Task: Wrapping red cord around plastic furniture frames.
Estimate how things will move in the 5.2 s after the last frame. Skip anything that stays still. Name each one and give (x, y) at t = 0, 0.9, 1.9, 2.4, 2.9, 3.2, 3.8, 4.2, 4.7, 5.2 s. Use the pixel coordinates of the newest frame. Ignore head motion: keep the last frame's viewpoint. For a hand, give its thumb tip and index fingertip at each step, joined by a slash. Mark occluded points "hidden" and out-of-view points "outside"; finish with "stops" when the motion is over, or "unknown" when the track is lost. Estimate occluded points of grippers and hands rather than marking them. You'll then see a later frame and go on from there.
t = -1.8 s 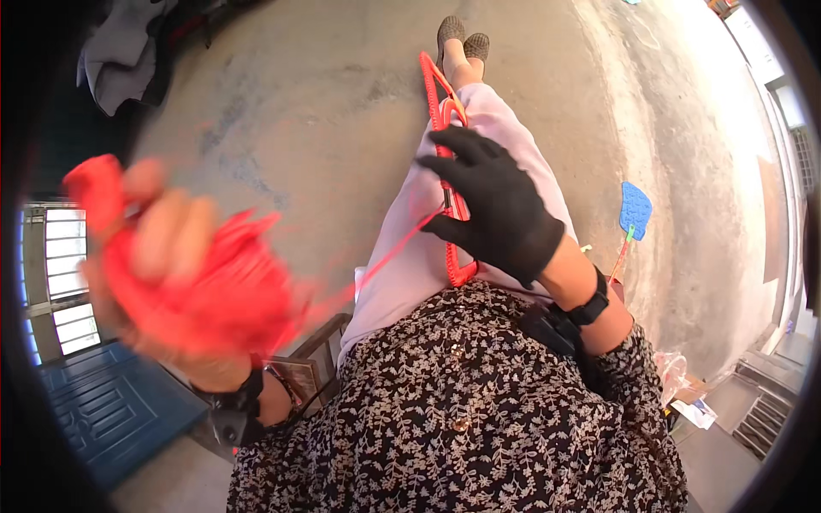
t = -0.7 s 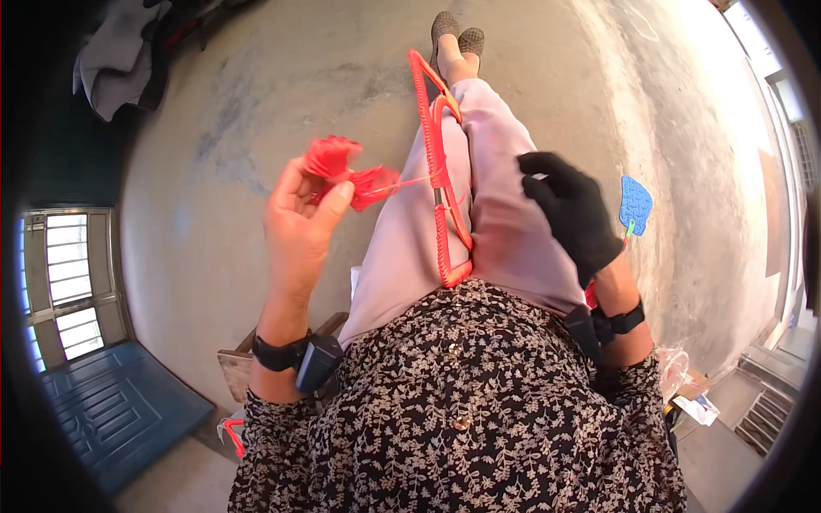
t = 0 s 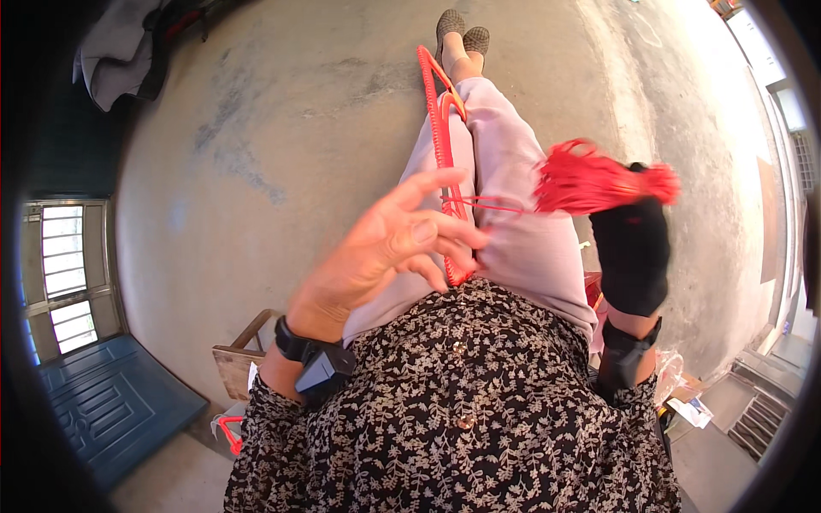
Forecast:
bundle of red cord: (600, 182) (540, 219) (343, 181) (319, 190) (418, 222) (362, 178) (521, 191) (606, 233) (525, 235) (509, 227)
left hand: (439, 222)/(469, 196) (357, 276)/(382, 280) (289, 161)/(315, 139) (263, 165)/(294, 148) (438, 211)/(427, 181) (372, 195)/(366, 164) (430, 220)/(432, 175) (359, 165)/(419, 158) (386, 279)/(400, 286) (421, 198)/(435, 184)
right hand: (632, 198)/(609, 166) (548, 188)/(513, 182) (496, 180)/(515, 131) (535, 195)/(518, 204) (537, 209)/(522, 203) (482, 196)/(466, 198) (549, 183)/(543, 167) (641, 190)/(588, 160) (528, 177)/(496, 186) (498, 240)/(498, 214)

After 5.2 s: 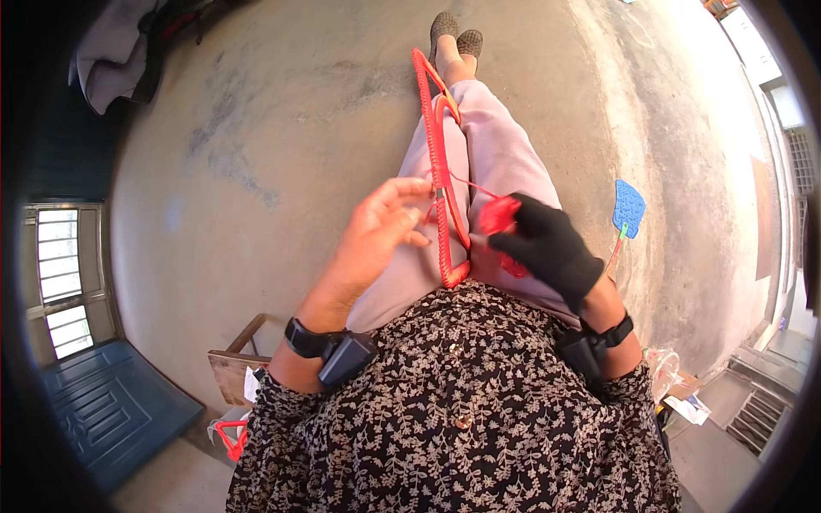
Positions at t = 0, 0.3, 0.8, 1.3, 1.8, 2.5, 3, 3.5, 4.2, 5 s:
bundle of red cord: (503, 228) (452, 240) (314, 190) (229, 206) (413, 234) (416, 227) (351, 157) (398, 153) (514, 191) (489, 249)
left hand: (415, 201)/(429, 187) (427, 238)/(429, 226) (243, 162)/(261, 141) (170, 185)/(190, 149) (438, 200)/(449, 202) (445, 217)/(448, 192) (346, 167)/(345, 126) (396, 175)/(395, 137) (428, 204)/(428, 170) (264, 273)/(305, 254)
right hand: (492, 242)/(492, 216) (460, 256)/(460, 230) (476, 190)/(498, 127) (580, 167)/(544, 201) (557, 234)/(535, 232) (645, 254)/(627, 260) (468, 205)/(458, 203) (461, 221)/(457, 225) (536, 188)/(546, 162) (463, 225)/(452, 223)

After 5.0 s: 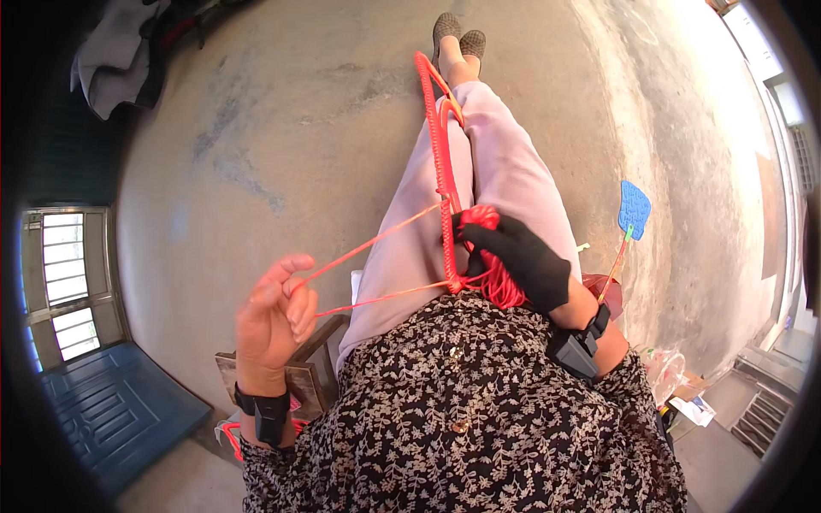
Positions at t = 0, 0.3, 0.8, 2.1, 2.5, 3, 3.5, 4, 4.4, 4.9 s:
bundle of red cord: (491, 254) (480, 267) (494, 235) (305, 211) (419, 214) (374, 198) (421, 139) (395, 189) (395, 174) (394, 221)
left hand: (268, 280)/(309, 261) (305, 352)/(322, 350) (420, 212)/(430, 194) (299, 179)/(315, 160) (441, 230)/(430, 194) (367, 198)/(370, 169) (414, 160)/(427, 114) (395, 209)/(397, 176) (395, 196)/(390, 162) (390, 230)/(401, 212)
right hand: (465, 231)/(455, 228) (449, 254)/(445, 267) (498, 247)/(499, 220) (549, 171)/(520, 214) (570, 206)/(546, 237) (477, 204)/(470, 195) (462, 213)/(462, 197) (531, 158)/(548, 126) (471, 202)/(469, 193) (465, 242)/(458, 217)

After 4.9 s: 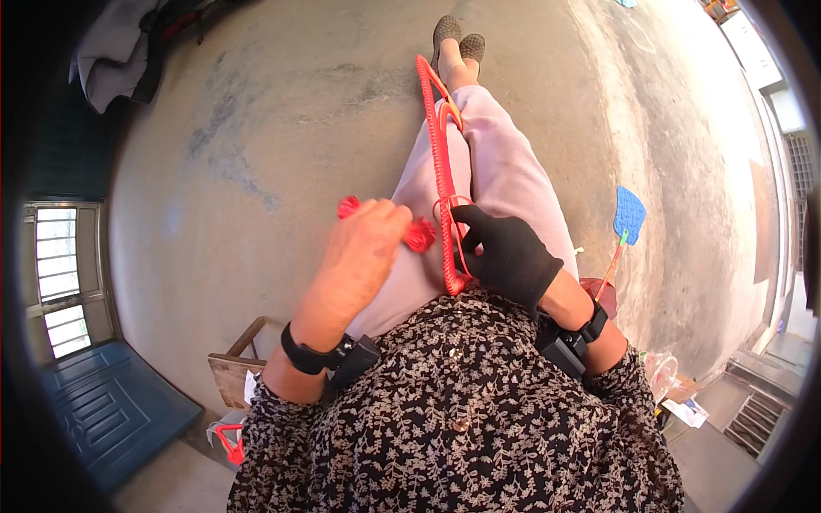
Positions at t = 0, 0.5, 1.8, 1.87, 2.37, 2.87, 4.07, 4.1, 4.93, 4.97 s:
red cord-wrapped frame with inner ring: (444, 174) (444, 174) (436, 176) (437, 177) (541, 143) (368, 135) (359, 235) stops
bundle of red cord: (391, 223) (544, 199) (610, 261) (606, 265) (608, 251) (610, 250) (518, 253) (518, 256) (541, 261) (539, 261)
left hand: (387, 233)/(398, 215) (435, 208)/(432, 191) (455, 252)/(479, 237) (458, 260)/(480, 242) (481, 325)/(493, 285) (454, 281)/(457, 261) (472, 266)/(470, 264) (472, 265)/(470, 263) (475, 258)/(472, 253) (475, 258)/(472, 254)
right hand: (461, 245)/(454, 221) (578, 190)/(571, 178) (595, 232)/(599, 220) (591, 238)/(595, 225) (591, 226)/(598, 218) (597, 228)/(601, 222) (489, 261)/(485, 236) (489, 265)/(484, 238) (542, 231)/(524, 240) (548, 224)/(529, 238)

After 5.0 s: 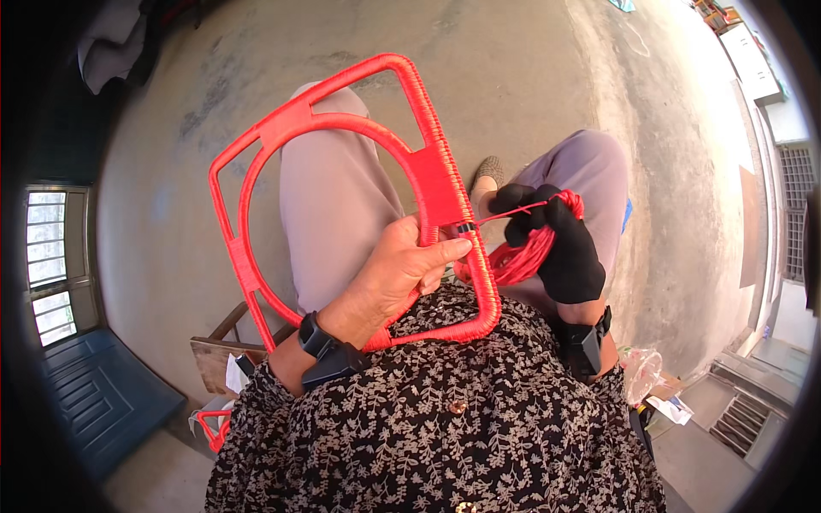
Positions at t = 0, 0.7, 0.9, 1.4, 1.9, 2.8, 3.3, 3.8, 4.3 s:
red cord-wrapped frame with inner ring: (349, 208) (358, 199) (356, 199) (353, 203) (358, 190) (359, 195) (368, 187) (402, 187) (394, 188)
bundle of red cord: (535, 244) (686, 266) (655, 239) (451, 258) (440, 260) (613, 234) (537, 237) (549, 236) (548, 244)
left hand: (468, 238)/(465, 234) (462, 225)/(459, 237) (435, 194)/(460, 213) (441, 191)/(483, 199) (426, 205)/(456, 217) (424, 214)/(429, 205) (419, 202)/(427, 198) (449, 206)/(452, 214) (455, 214)/(456, 223)
right hand: (546, 206)/(525, 220) (714, 231)/(697, 225) (663, 227)/(648, 208) (473, 253)/(470, 188) (462, 280)/(460, 215) (606, 204)/(599, 184) (536, 211)/(509, 210) (567, 186)/(543, 202) (544, 203)/(529, 231)

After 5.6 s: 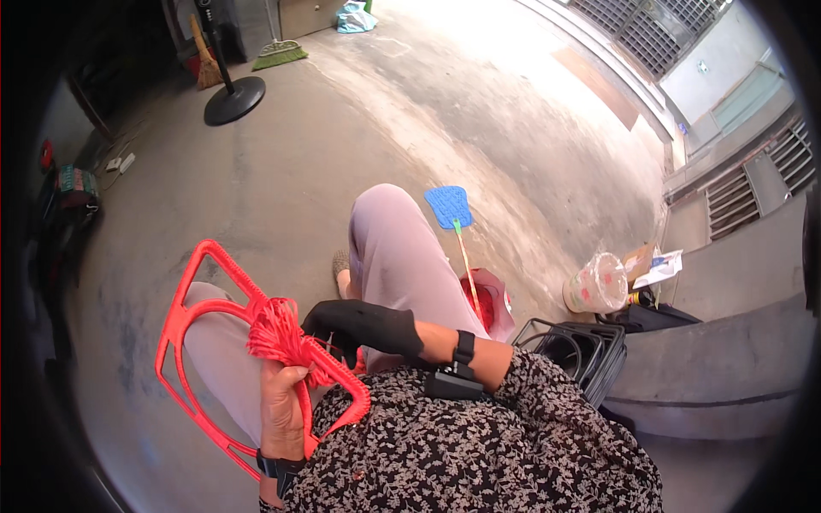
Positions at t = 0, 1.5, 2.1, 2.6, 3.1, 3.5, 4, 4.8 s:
red cord-wrapped frame with inner ring: (244, 359) (238, 368) (239, 374) (241, 372) (233, 376) (236, 376) (234, 377) (239, 372)
bundle of red cord: (285, 340) (387, 278) (316, 353) (335, 303) (283, 342) (301, 341) (297, 357) (416, 213)
left hand: (299, 366)/(293, 331) (311, 349)/(319, 340) (311, 356)/(287, 326) (328, 367)/(315, 363) (285, 356)/(278, 359) (291, 347)/(282, 353) (266, 351)/(273, 353) (297, 346)/(291, 329)
right hand: (322, 334)/(312, 329) (388, 269)/(373, 252) (328, 356)/(304, 329) (317, 305)/(312, 286) (296, 335)/(266, 333) (318, 350)/(276, 334) (307, 340)/(283, 341) (439, 175)/(414, 174)

